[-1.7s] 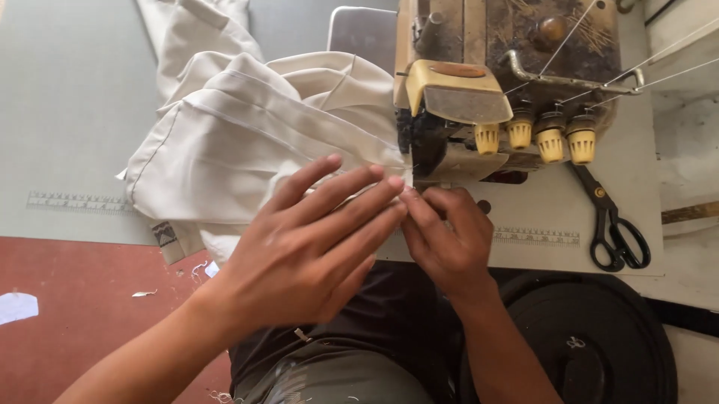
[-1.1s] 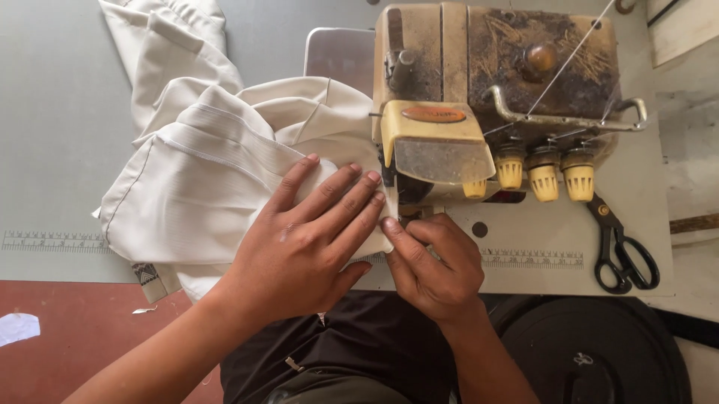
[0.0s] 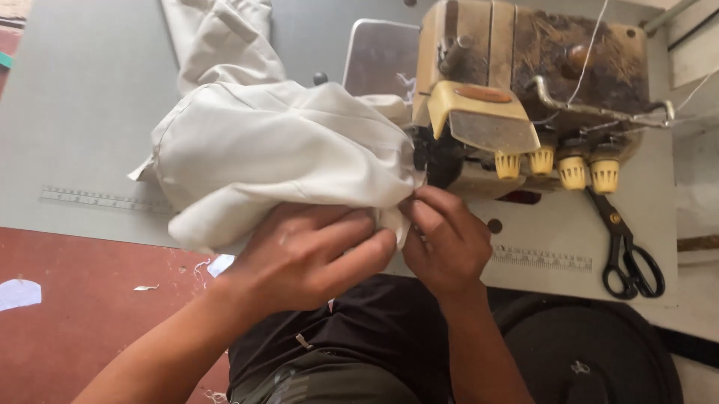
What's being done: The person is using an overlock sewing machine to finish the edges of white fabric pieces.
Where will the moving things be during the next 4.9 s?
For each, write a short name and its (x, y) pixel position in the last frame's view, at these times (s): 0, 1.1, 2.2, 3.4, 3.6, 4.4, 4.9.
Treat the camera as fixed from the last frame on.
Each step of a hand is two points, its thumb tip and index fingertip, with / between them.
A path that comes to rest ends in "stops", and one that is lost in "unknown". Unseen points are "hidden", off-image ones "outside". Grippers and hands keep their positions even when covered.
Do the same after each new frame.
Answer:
white shirt with patterned trim: (270, 146) (293, 135) (303, 138) (297, 157) (305, 136) (311, 145) (313, 133)
left hand: (381, 234)/(381, 236) (410, 254)/(412, 241) (398, 202)/(427, 201) (327, 192)/(345, 176) (353, 164)/(352, 165) (419, 199)/(450, 201) (411, 189)/(401, 199)
right hand: (396, 215)/(404, 201) (423, 215)/(420, 194) (421, 236)/(419, 217) (419, 193)/(421, 182) (414, 198)/(417, 192) (423, 235)/(421, 226) (421, 235)/(415, 224)

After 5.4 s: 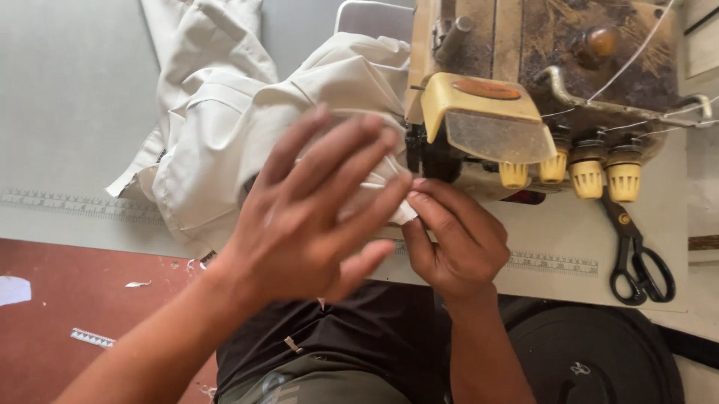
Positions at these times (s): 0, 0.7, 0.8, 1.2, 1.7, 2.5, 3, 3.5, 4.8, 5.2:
white shirt with patterned trim: (264, 118) (277, 98) (282, 128) (293, 137) (295, 122) (268, 125) (248, 89) (257, 128) (291, 122) (277, 107)
left hand: (391, 244)/(395, 190) (348, 191)/(356, 191) (359, 230)/(361, 225) (404, 203)/(407, 204) (389, 204)/(403, 188) (351, 265)/(355, 242) (332, 134)/(334, 84) (360, 243)/(381, 233) (377, 201)/(407, 188) (360, 219)/(410, 193)
right hand: (409, 212)/(411, 195) (392, 215)/(403, 211) (392, 220)/(402, 218) (409, 250)/(404, 239) (407, 235)/(406, 224) (413, 193)/(414, 181) (402, 177)/(396, 185) (405, 216)/(406, 200) (407, 235)/(399, 222) (404, 244)/(396, 230)

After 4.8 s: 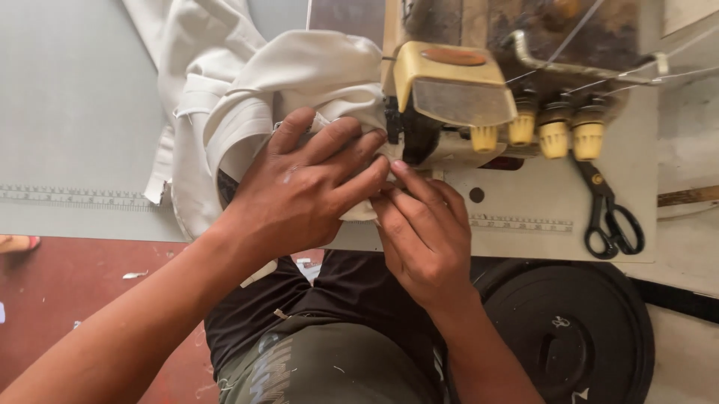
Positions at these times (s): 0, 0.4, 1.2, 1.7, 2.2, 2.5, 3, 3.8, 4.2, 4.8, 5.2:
white shirt with patterned trim: (258, 101) (242, 87) (252, 96) (251, 77) (259, 99) (255, 97) (249, 53) (280, 80) (253, 56) (243, 84) (248, 39)
left hand: (350, 175)/(377, 160) (336, 194)/(380, 165) (336, 199)/(379, 165) (337, 177)/(377, 155) (339, 226)/(343, 219) (293, 175)/(297, 143) (310, 116)/(312, 130) (375, 156)/(385, 151) (358, 169)/(379, 136) (303, 190)/(303, 191) (297, 97)/(319, 59)
right hand: (379, 206)/(371, 194) (375, 213)/(367, 201) (376, 202)/(374, 189) (380, 191)/(380, 179) (377, 176)/(379, 159) (373, 154)/(379, 143) (373, 173)/(378, 169) (377, 200)/(380, 188) (382, 188)/(388, 174) (374, 156)/(378, 143) (380, 150)/(384, 153)

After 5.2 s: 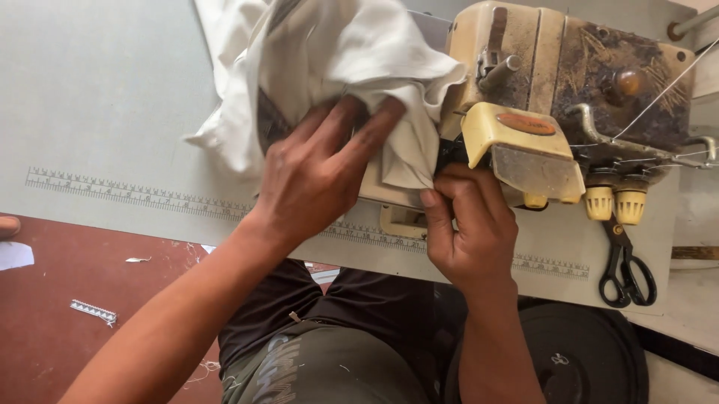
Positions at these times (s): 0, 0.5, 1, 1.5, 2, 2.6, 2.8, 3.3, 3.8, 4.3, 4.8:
white shirt with patterned trim: (326, 73) (326, 87) (300, 127) (300, 142) (303, 138) (343, 153) (336, 149) (337, 152) (335, 140) (329, 128) (333, 134)
left hand: (360, 129)/(396, 103) (350, 180)/(384, 154) (334, 243)/(327, 237) (332, 243)/(321, 258) (351, 249)/(334, 239) (425, 299)/(426, 306) (440, 236)/(481, 274) (445, 222)/(443, 210) (430, 223)/(446, 201) (448, 217)/(445, 204) (452, 213)/(442, 212)
right hand: (433, 189)/(434, 191) (419, 204)/(428, 193) (418, 186)/(414, 181) (407, 234)/(424, 210) (406, 253)/(413, 242) (447, 257)/(436, 255) (451, 273)/(452, 261) (446, 270)/(440, 269) (443, 256)/(438, 258) (442, 258)/(438, 249) (445, 256)/(441, 249)

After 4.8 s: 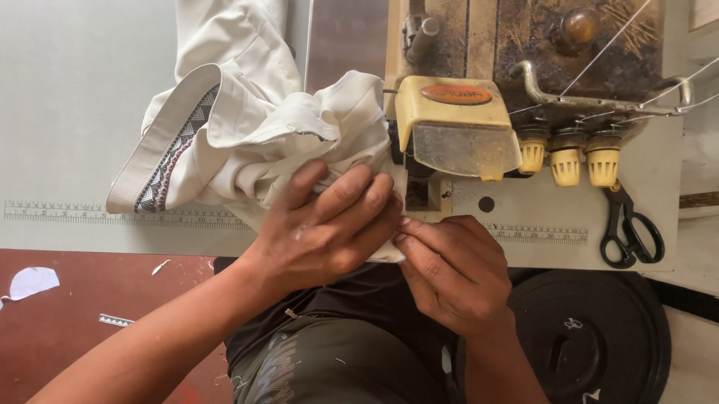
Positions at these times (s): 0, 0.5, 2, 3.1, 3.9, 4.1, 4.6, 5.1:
white shirt with patterned trim: (258, 135) (259, 127) (262, 113) (260, 146) (249, 123) (246, 118) (243, 127) (244, 128)
left hand: (396, 204)/(389, 202) (382, 201)/(396, 175) (300, 191)/(321, 167) (370, 205)/(384, 195) (339, 198)/(381, 171) (331, 207)/(377, 163) (374, 223)/(398, 206) (366, 190)/(375, 193)
right hand: (401, 247)/(397, 240) (402, 228)/(397, 220) (368, 213)/(373, 212) (391, 247)/(394, 250) (397, 213)/(399, 210) (397, 209)/(396, 205) (383, 203)/(387, 211) (391, 216)/(400, 206)

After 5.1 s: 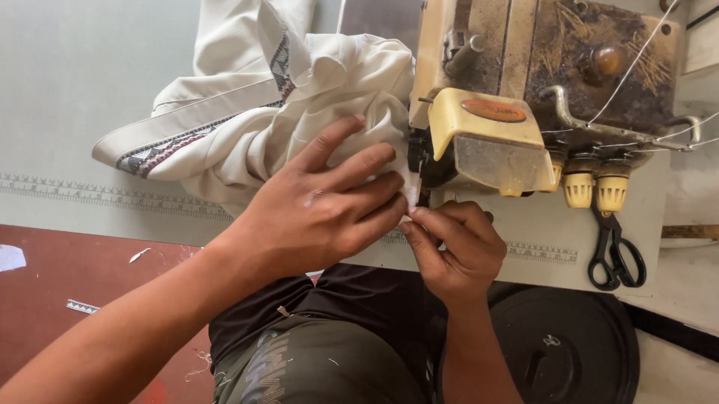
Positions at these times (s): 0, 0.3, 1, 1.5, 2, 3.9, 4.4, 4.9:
white shirt with patterned trim: (270, 118) (278, 103) (232, 103) (210, 144) (201, 142) hidden outside (198, 138)
black scissors: (612, 247) (612, 247) (619, 257) (568, 262) (452, 221) (717, 385) stops
left hand: (389, 191)/(398, 194) (374, 192)/(402, 182) (378, 131)/(392, 117) (312, 232)/(330, 194) (325, 226)/(340, 189) unknown
right hand: (403, 220)/(413, 210) (407, 206)/(416, 196) (575, 188)/(599, 170) (558, 249)/(564, 237) (414, 198)/(434, 212) (276, 263)/(263, 249) (150, 167)/(144, 65) outside

